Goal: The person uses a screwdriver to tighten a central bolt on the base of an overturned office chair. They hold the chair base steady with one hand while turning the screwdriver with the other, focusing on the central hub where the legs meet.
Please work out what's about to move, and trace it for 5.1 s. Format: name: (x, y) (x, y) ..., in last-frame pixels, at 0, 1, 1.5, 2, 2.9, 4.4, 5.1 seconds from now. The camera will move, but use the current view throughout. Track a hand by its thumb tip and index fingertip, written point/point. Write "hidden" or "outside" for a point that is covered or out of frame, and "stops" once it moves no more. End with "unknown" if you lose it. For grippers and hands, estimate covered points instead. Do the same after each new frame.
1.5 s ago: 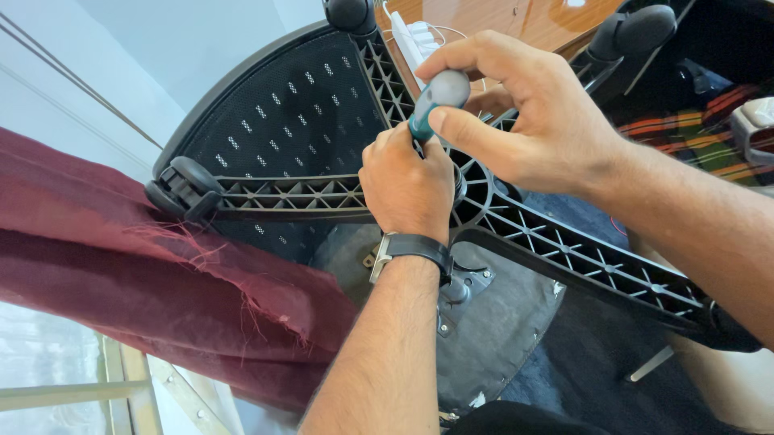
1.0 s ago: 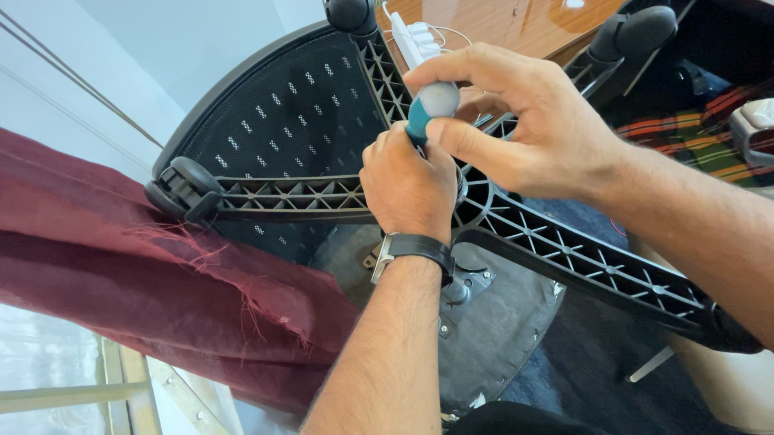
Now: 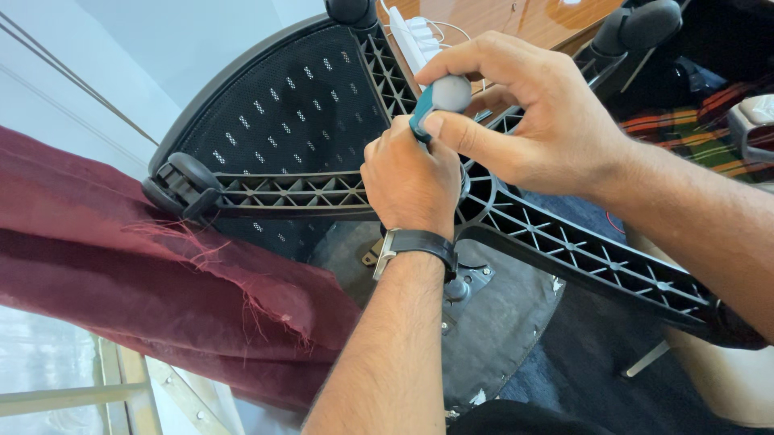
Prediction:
right hand: (438, 129)/(429, 77) (441, 130)/(434, 81) (433, 120)/(424, 80) (429, 119)/(443, 66) (454, 123)/(452, 67) (454, 113)/(441, 69) (456, 118)/(439, 69)

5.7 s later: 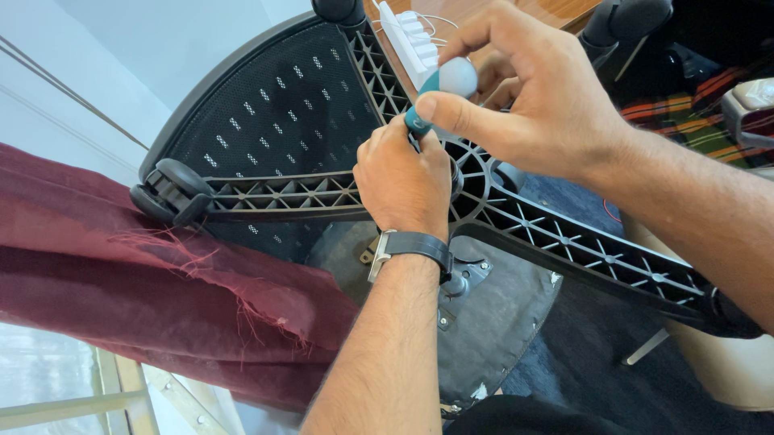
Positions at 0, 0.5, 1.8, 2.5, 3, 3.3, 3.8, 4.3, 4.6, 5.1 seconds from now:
right hand: (432, 109)/(452, 52) (430, 112)/(426, 69) (438, 115)/(457, 57) (452, 106)/(431, 70) (450, 100)/(430, 58) (460, 96)/(437, 45) (451, 95)/(428, 49) (456, 99)/(428, 44) (446, 115)/(437, 48) (440, 116)/(440, 53)

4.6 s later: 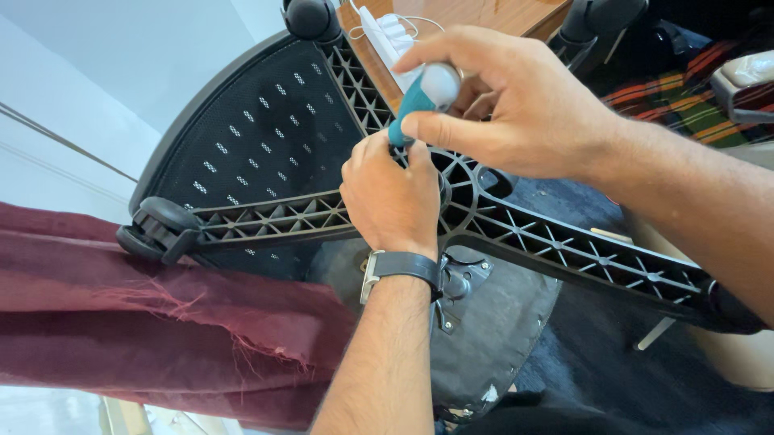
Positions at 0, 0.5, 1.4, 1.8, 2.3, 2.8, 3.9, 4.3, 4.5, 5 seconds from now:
teal and grey screwdriver: (417, 108) (414, 113) (414, 118) (411, 121) (413, 118) (413, 111) (411, 121) (413, 114) (419, 116) (424, 124)
right hand: (423, 132)/(407, 66) (414, 136)/(409, 72) (439, 157)/(413, 89) (441, 155)/(415, 80) (435, 139)/(418, 89) (421, 136)/(432, 67) (423, 144)/(411, 90) (425, 133)/(419, 76) (411, 137)/(419, 88) (405, 157)/(418, 97)

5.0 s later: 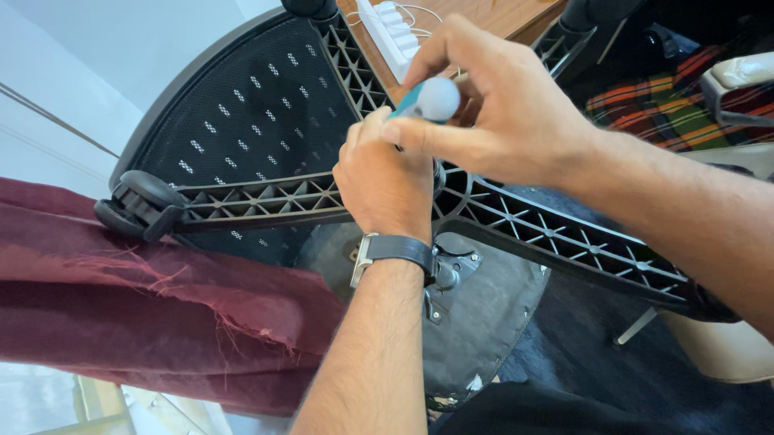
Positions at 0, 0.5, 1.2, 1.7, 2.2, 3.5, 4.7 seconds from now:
teal and grey screwdriver: (418, 106) (417, 102) (423, 88) (423, 88) (417, 97) (398, 117) (420, 86)
left hand: (407, 123)/(390, 109) (395, 127)/(384, 98) (398, 129)/(398, 130) (398, 131)/(394, 129) (403, 134)/(397, 135) (404, 129)/(395, 128) (408, 122)/(403, 123)
right hand: (398, 137)/(413, 76) (394, 126)/(431, 59) (404, 89)/(415, 38) (395, 87)/(423, 45) (382, 120)/(393, 65) (389, 158)/(373, 91) (420, 99)/(416, 58)

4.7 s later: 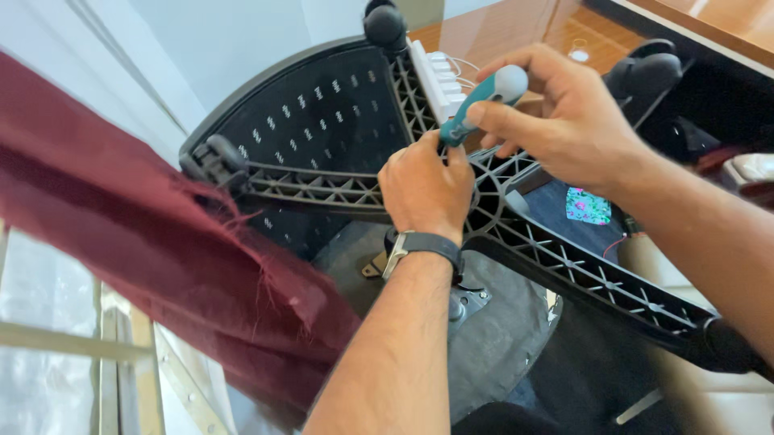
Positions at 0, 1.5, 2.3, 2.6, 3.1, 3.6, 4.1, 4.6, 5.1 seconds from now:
teal and grey screwdriver: (474, 106) (478, 102) (458, 132) (477, 120) (457, 113) (465, 109) (471, 105) (471, 112) (473, 115)
left hand: (454, 138)/(448, 139) (476, 132)/(436, 143) (461, 140)/(440, 142) (463, 141)/(437, 115) (465, 128)/(441, 118) (465, 134)/(445, 115) (464, 129)/(440, 121) (472, 136)/(444, 123) (475, 134)/(444, 114)
right hand: (478, 114)/(478, 81) (484, 107)/(483, 76) (464, 161)/(451, 104) (458, 136)/(490, 105) (467, 137)/(459, 90) (480, 128)/(470, 80) (474, 116)/(467, 69) (473, 121)/(476, 69) (477, 129)/(466, 73)

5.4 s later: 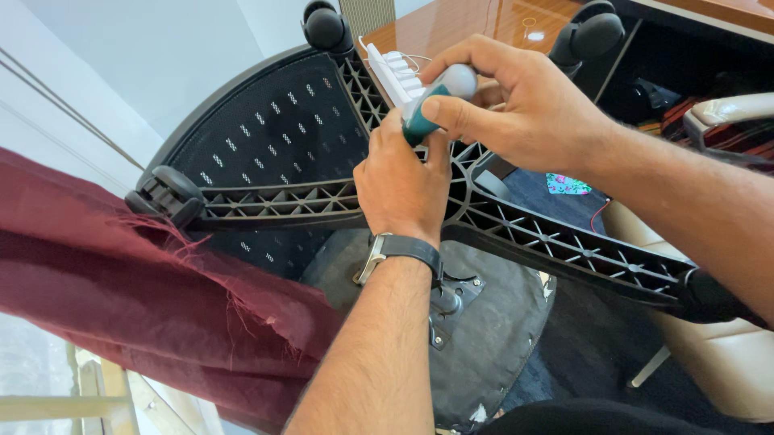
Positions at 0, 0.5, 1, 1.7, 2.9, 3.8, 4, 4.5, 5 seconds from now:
teal and grey screwdriver: (433, 104) (435, 106) (435, 112) (431, 127) (432, 109) (441, 96) (438, 101) (432, 109) (411, 105)
left hand: (439, 127)/(408, 109) (436, 130)/(399, 112) (438, 130)/(404, 116) (434, 143)/(412, 122) (438, 131)/(410, 117) (442, 128)/(413, 111) (439, 132)/(414, 113) (439, 126)/(411, 126) (427, 120)/(396, 118)
right hand: (434, 111)/(429, 75) (445, 114)/(441, 82) (434, 131)/(434, 89) (437, 160)/(416, 99) (432, 140)/(432, 87) (435, 97)/(438, 72) (440, 102)/(437, 64) (427, 125)/(450, 93) (410, 133)/(411, 80)

